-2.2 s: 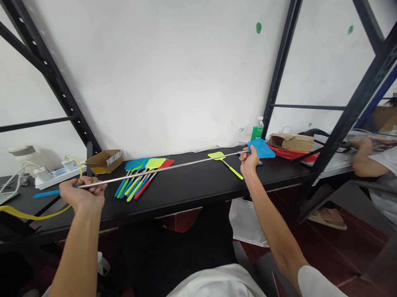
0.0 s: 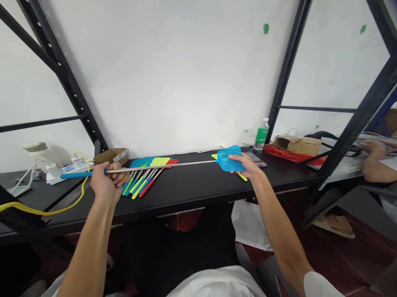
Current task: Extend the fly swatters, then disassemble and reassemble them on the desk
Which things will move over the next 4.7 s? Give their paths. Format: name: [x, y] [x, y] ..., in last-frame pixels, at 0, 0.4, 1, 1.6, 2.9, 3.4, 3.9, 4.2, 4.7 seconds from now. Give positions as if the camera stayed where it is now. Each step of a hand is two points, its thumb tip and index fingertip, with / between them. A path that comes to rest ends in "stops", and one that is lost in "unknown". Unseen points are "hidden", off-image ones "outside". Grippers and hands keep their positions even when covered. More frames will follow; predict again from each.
blue telescopic fly swatter: [158, 167] [164, 169] [174, 171] [197, 161] [219, 165] [220, 165] [222, 165] [216, 157] [216, 157]
red telescopic fly swatter: [158, 173] [158, 173] [158, 173] [158, 173] [160, 172] [161, 173] [163, 175] [172, 170] [200, 169]
left hand: [114, 161]/[113, 175] [143, 161]/[142, 176] [159, 164]/[161, 177] [186, 176]/[187, 176] [160, 181]/[158, 179] [158, 182]/[157, 178] [159, 183]/[160, 181] [167, 179]/[169, 175] [185, 182]/[190, 176]
right hand: [229, 156]/[229, 157] [209, 161]/[208, 162] [204, 164]/[199, 164] [199, 166]/[194, 166] [224, 171]/[225, 167] [227, 176]/[225, 170] [228, 175]/[228, 169] [215, 167]/[215, 167] [202, 163]/[198, 167]

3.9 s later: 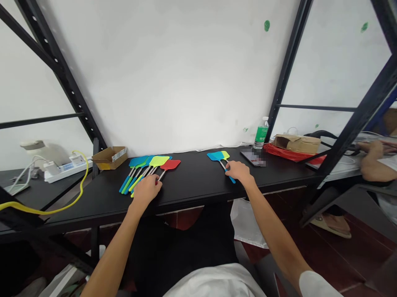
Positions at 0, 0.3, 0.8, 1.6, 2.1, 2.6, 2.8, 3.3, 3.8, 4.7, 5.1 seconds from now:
blue telescopic fly swatter: [221, 164] [214, 157] stops
red telescopic fly swatter: [163, 174] [171, 168] [199, 167] [201, 168] [202, 164] [195, 166] [195, 165] [186, 169] [188, 171] [178, 163] [188, 166]
left hand: [158, 181]/[159, 179] [166, 178]/[168, 174] [185, 181]/[189, 175] [188, 179]/[189, 188] [177, 178]/[177, 181] [175, 177]/[174, 175] [178, 176]/[179, 175] [172, 167]/[167, 183] [178, 172]/[168, 185] [151, 162]/[148, 175] [167, 167]/[162, 182]
right hand: [227, 173]/[227, 168] [214, 165]/[215, 166] [201, 162]/[197, 166] [203, 160]/[203, 167] [218, 150]/[218, 156] [210, 154]/[203, 161] [212, 153]/[206, 160] [209, 153]/[201, 162] [214, 149]/[209, 159] [230, 146]/[223, 152] [222, 148]/[214, 156]

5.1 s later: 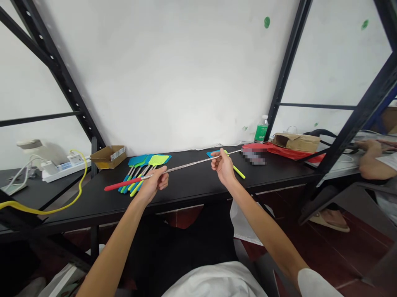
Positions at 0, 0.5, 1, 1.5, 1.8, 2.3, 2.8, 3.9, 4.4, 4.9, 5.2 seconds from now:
red telescopic fly swatter: [188, 165] [187, 166] [188, 166] [181, 164] [175, 165] [160, 164] stops
left hand: [167, 166]/[161, 181] [166, 165]/[162, 178] [168, 168]/[160, 184] [147, 167]/[137, 182] [134, 168]/[124, 183] [110, 164]/[109, 178] unknown
right hand: [222, 147]/[214, 155] [219, 149]/[213, 159] [217, 150]/[221, 161] [234, 145]/[238, 154] [235, 146]/[239, 153] [221, 148]/[222, 158] [225, 147]/[225, 156] [221, 149]/[218, 152] [239, 145]/[233, 146] [256, 145]/[249, 147] [256, 142]/[251, 143]

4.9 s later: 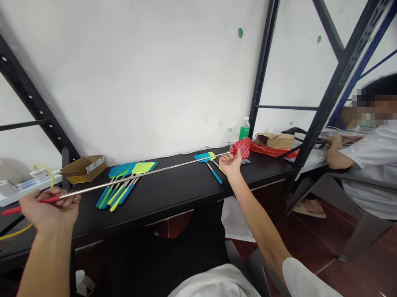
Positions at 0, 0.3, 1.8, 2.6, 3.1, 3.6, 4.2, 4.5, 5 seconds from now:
red telescopic fly swatter: [143, 174] [142, 174] [143, 187] [149, 180] [154, 175] [179, 176] [172, 174] stops
left hand: [46, 191]/[53, 194] [32, 195]/[40, 197] [15, 210]/[7, 214] [63, 193]/[56, 190] [91, 179]/[88, 179] [84, 176]/[83, 178] [109, 191]/[112, 188] [108, 190]/[112, 187] [112, 190]/[113, 187]
right hand: [239, 146]/[233, 149] [238, 144]/[234, 145] [248, 160]/[242, 155] [234, 159]/[229, 157] [223, 161]/[217, 159] [234, 158]/[232, 153] [240, 155]/[238, 152] [238, 154]/[236, 151] [235, 155]/[232, 152]

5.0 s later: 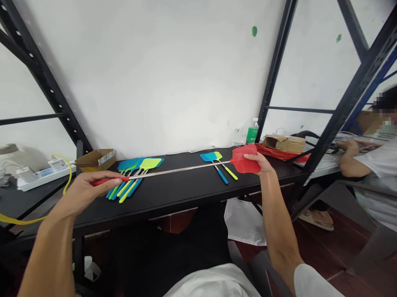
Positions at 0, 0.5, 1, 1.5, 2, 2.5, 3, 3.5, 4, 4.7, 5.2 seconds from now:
red telescopic fly swatter: [177, 171] [182, 169] [181, 169] [187, 171] [185, 156] [206, 152] [208, 164] [205, 166] [205, 166] [199, 159] [199, 159]
neon yellow telescopic fly swatter: [141, 173] [141, 173] [141, 173] [141, 173] [141, 173] [141, 173] [141, 173] [138, 175] [137, 174] [180, 168] [190, 170]
left hand: [123, 182]/[124, 179] [144, 178]/[145, 176] [145, 178]/[147, 177] [164, 178]/[167, 177] [172, 173]/[173, 188] [176, 182]/[176, 188] [145, 183]/[141, 182] [143, 185]/[140, 180] [140, 185]/[137, 181] [174, 178]/[174, 174] [179, 181]/[180, 178]
right hand: [244, 155]/[240, 153] [227, 157]/[222, 153] [224, 157]/[220, 155] [211, 162]/[206, 161] [195, 166]/[184, 170] [204, 158]/[203, 166] [212, 169]/[212, 171] [211, 174]/[211, 168] [208, 171]/[209, 168] [187, 167]/[181, 167] [190, 163]/[192, 171]

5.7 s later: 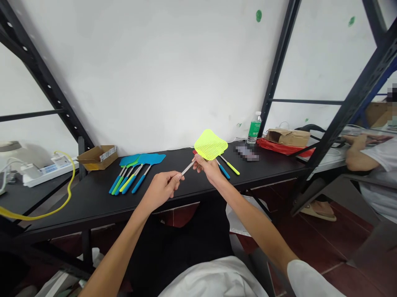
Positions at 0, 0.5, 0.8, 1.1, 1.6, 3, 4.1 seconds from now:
neon yellow telescopic fly swatter: [192, 164] [194, 161] [193, 161] [192, 163] [190, 163] [188, 161] [174, 161]
left hand: [182, 175]/[184, 183] [172, 178]/[172, 180] [170, 176]/[168, 176] [173, 177]/[172, 177] [163, 178]/[164, 185] [165, 174]/[163, 173] [154, 164]/[148, 181]
right hand: [195, 155]/[193, 160] [215, 143]/[214, 149] [209, 146]/[201, 152] [208, 146]/[200, 157] [221, 139]/[216, 149] [217, 142]/[212, 151] [216, 142]/[209, 150]

